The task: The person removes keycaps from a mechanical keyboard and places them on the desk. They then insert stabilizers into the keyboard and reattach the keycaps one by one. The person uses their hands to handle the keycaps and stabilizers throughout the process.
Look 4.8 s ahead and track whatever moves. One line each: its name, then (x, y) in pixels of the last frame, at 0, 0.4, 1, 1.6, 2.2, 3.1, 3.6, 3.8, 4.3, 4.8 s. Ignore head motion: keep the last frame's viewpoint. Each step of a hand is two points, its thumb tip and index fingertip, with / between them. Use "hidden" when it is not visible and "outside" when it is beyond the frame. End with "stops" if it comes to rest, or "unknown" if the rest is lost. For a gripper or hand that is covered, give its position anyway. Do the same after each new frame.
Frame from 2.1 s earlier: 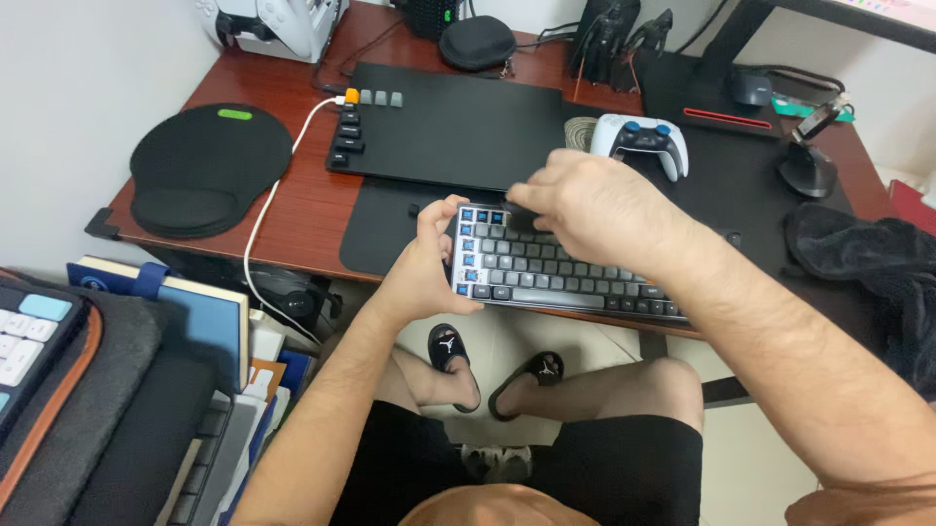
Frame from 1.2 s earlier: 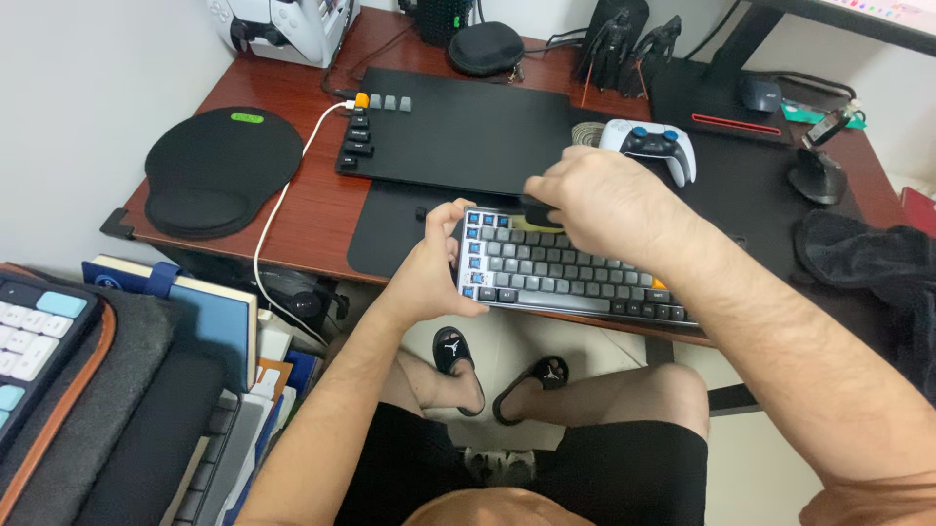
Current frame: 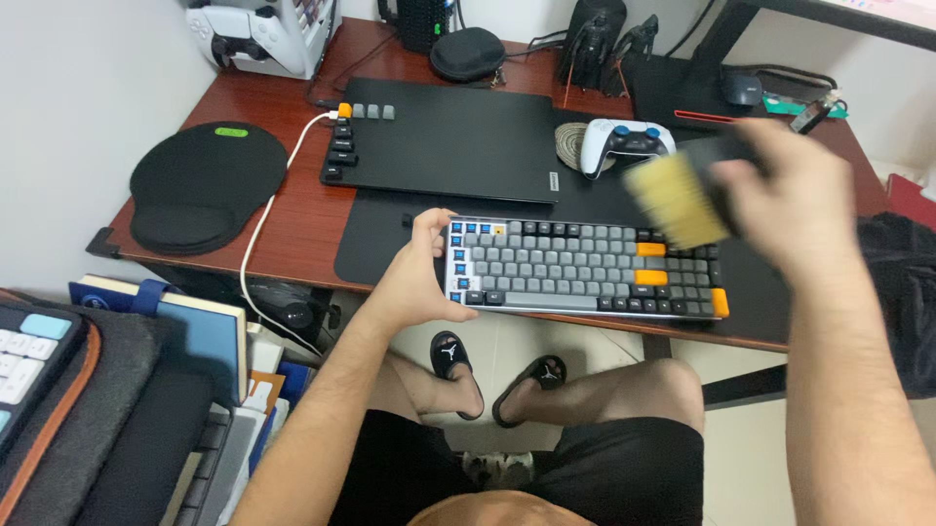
black brush with yellow bristles: (693, 190) (747, 251) (726, 229) (751, 254) stops
blue key switch: (407, 221) (407, 221) (404, 222) (446, 216) (500, 212) stops
left hand: (476, 313)/(452, 214) (474, 311)/(454, 214) (401, 232)/(399, 210) (446, 228)/(444, 209) (507, 225)/(508, 180) (470, 318)/(456, 196) (468, 305)/(457, 206) stops
right hand: (726, 174)/(744, 129) (782, 245)/(799, 244) (706, 224)/(730, 212) (548, 233)/(554, 224) (508, 212)/(510, 208) (509, 217)/(513, 215) stops

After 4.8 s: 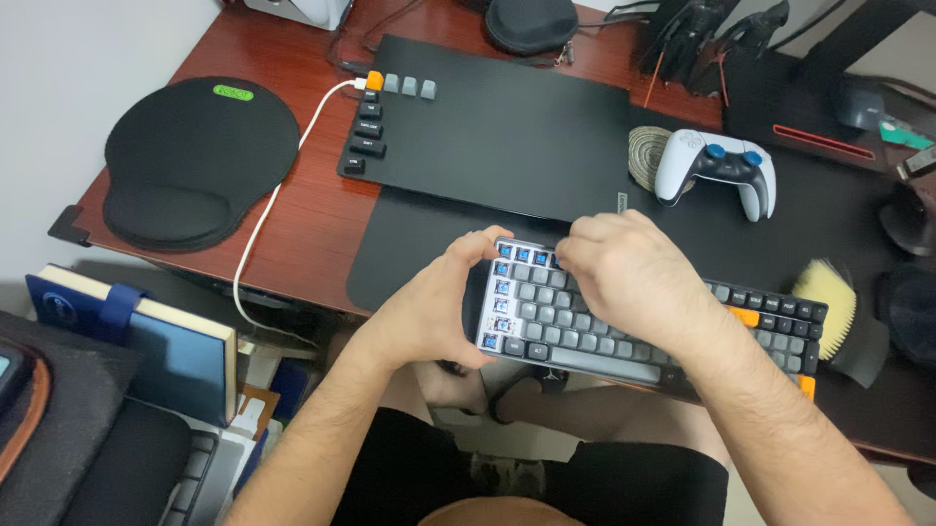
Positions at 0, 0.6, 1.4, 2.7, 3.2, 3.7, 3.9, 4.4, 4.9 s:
gray keycap: (568, 268) (568, 268) (568, 268) hidden hidden hidden hidden (583, 254) (592, 257)
left hand: (500, 358)/(502, 234) (501, 357)/(505, 233) (502, 361)/(503, 241) (567, 262)/(533, 310) (545, 214)/(559, 264) (536, 191)/(554, 252) (537, 184)/(555, 246) (591, 259)/(584, 217) (575, 265)/(588, 238)
right hand: (563, 269)/(562, 261) (572, 264)/(555, 247) (575, 254)/(558, 237) (568, 282)/(561, 268) (557, 271)/(562, 256) (557, 265)/(559, 249) (563, 257)/(565, 247) (577, 236)/(568, 253) (589, 232)/(566, 245)

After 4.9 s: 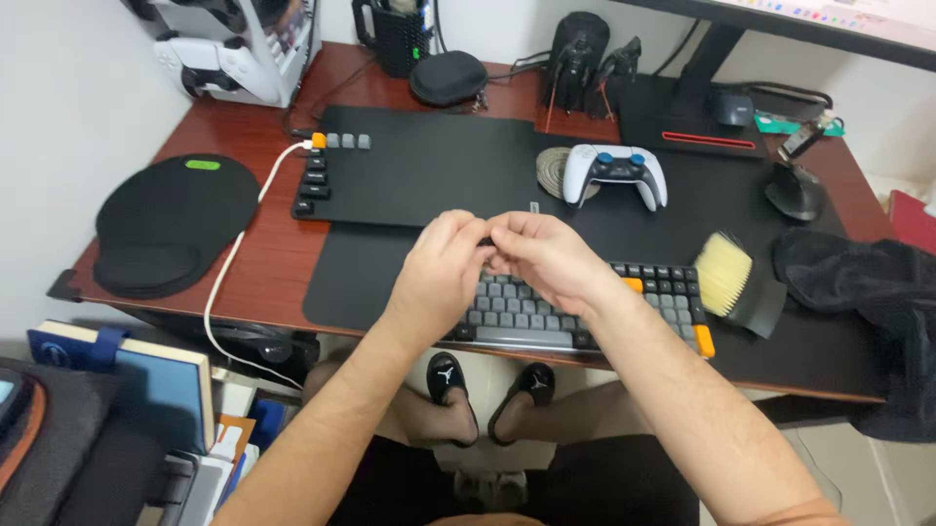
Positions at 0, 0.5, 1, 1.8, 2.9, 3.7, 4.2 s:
gray keycap: (487, 238) (466, 233) (489, 191) (387, 143) (380, 148) stops
blue key switch: (484, 243) (456, 235) (400, 224) (369, 249) (477, 247) (489, 258) (487, 258)
left hand: (484, 251)/(487, 227) (455, 242)/(459, 224) (400, 234)/(396, 220) (373, 258)/(365, 245) (478, 256)/(464, 231) (433, 250)/(429, 232) (443, 256)/(453, 252)
right hand: (498, 227)/(483, 241) (476, 220)/(463, 231) (487, 188)/(493, 184) (382, 158)/(392, 143) (488, 251)/(483, 250) (493, 258)/(499, 259) (492, 260)/(502, 262)

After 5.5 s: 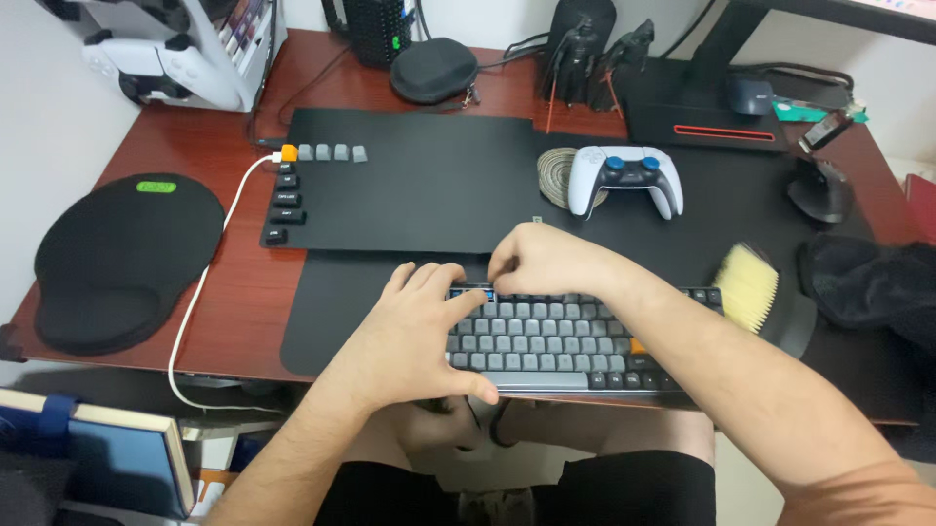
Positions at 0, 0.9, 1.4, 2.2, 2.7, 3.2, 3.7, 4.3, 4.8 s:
black keycap: hidden (522, 296) (507, 297) (502, 294) (499, 292) (507, 278) (495, 267) (381, 141) (377, 154)
left hand: (497, 407)/(477, 299) (499, 385)/(479, 292) (487, 291)/(488, 296) (475, 241)/(501, 298) (465, 220)/(515, 299) (478, 261)/(483, 270) (491, 280)/(491, 263) (381, 269)/(369, 254) (380, 264)/(372, 253)
right hand: (504, 288)/(496, 284) (501, 288)/(497, 280) (512, 311)/(513, 288) (505, 303)/(501, 290) (512, 305)/(505, 287) (513, 281)/(515, 272) (496, 275)/(491, 259) (383, 147)/(386, 137) (390, 160)/(390, 133)

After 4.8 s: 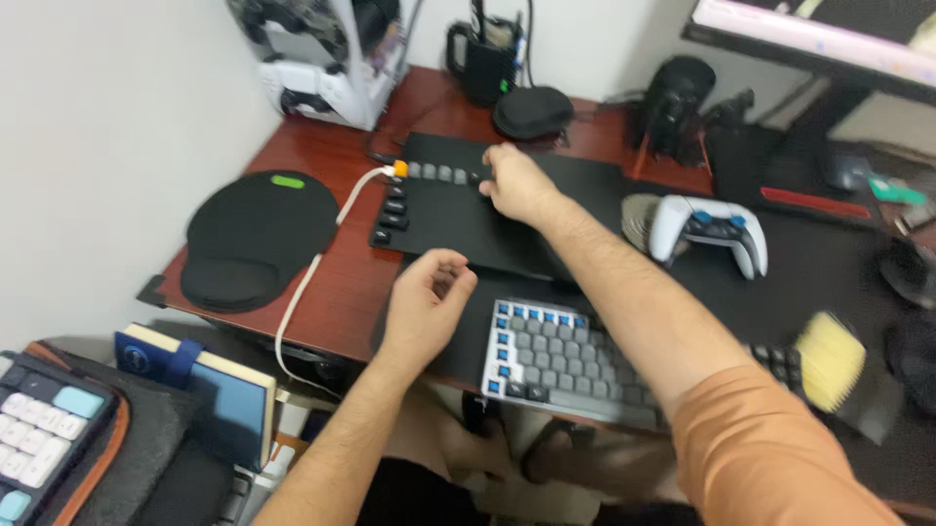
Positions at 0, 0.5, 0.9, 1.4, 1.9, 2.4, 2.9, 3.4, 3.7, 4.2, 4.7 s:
black keycap: (599, 325) (599, 325) (600, 325) (597, 323) (594, 322) (591, 300) (563, 263) (497, 178) (493, 181) stops
left hand: (472, 274)/(465, 264) (575, 313)/(568, 339) (584, 308)/(589, 337) (573, 279)/(599, 322) (555, 264)/(593, 319) (580, 298)/(569, 282) (559, 272)/(561, 253) (473, 263)/(473, 254) (478, 262)/(480, 253) (493, 272)/(501, 269) (593, 309)/(593, 343)
right hand: (484, 188)/(486, 165) (608, 339)/(607, 312) (596, 337)/(598, 320) (599, 335)/(593, 321) (600, 333)/(598, 314) (603, 303)/(600, 296) (566, 276)/(562, 268) (499, 185)/(501, 175) (496, 186)/(498, 179) (519, 203)/(525, 181) (605, 338)/(608, 312)

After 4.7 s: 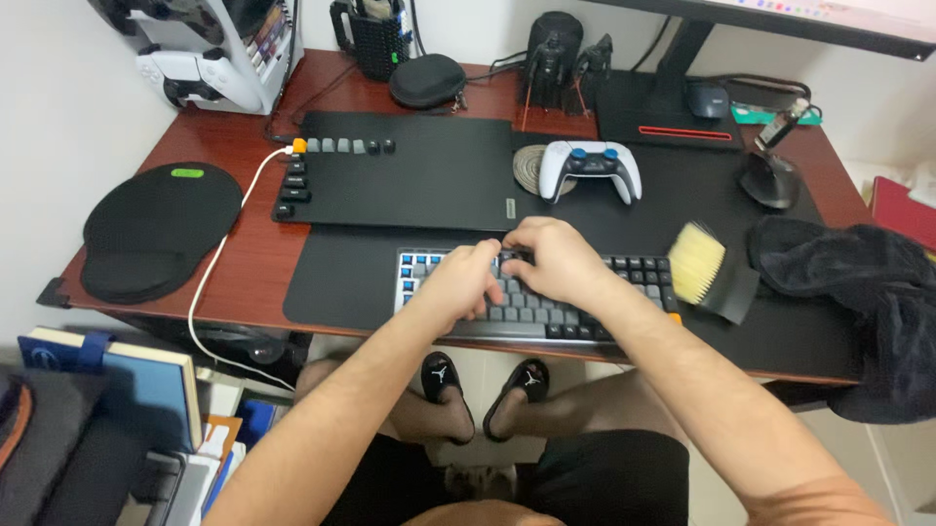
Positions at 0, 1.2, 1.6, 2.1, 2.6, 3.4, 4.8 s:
black keycap: (510, 256) hidden (510, 258) (517, 242) (449, 173) (408, 143) (411, 154)
left hand: (492, 245)/(501, 280) (478, 203)/(522, 260) (466, 201)/(514, 259) (516, 257)/(510, 234) (441, 223)/(430, 196) (381, 226)/(372, 208) (498, 231)/(526, 265)
right hand: (505, 270)/(507, 246) (514, 270)/(507, 254) (513, 259)/(512, 248) (519, 236)/(508, 243) (455, 179)/(458, 169) (415, 152)/(413, 133) (526, 272)/(519, 260)

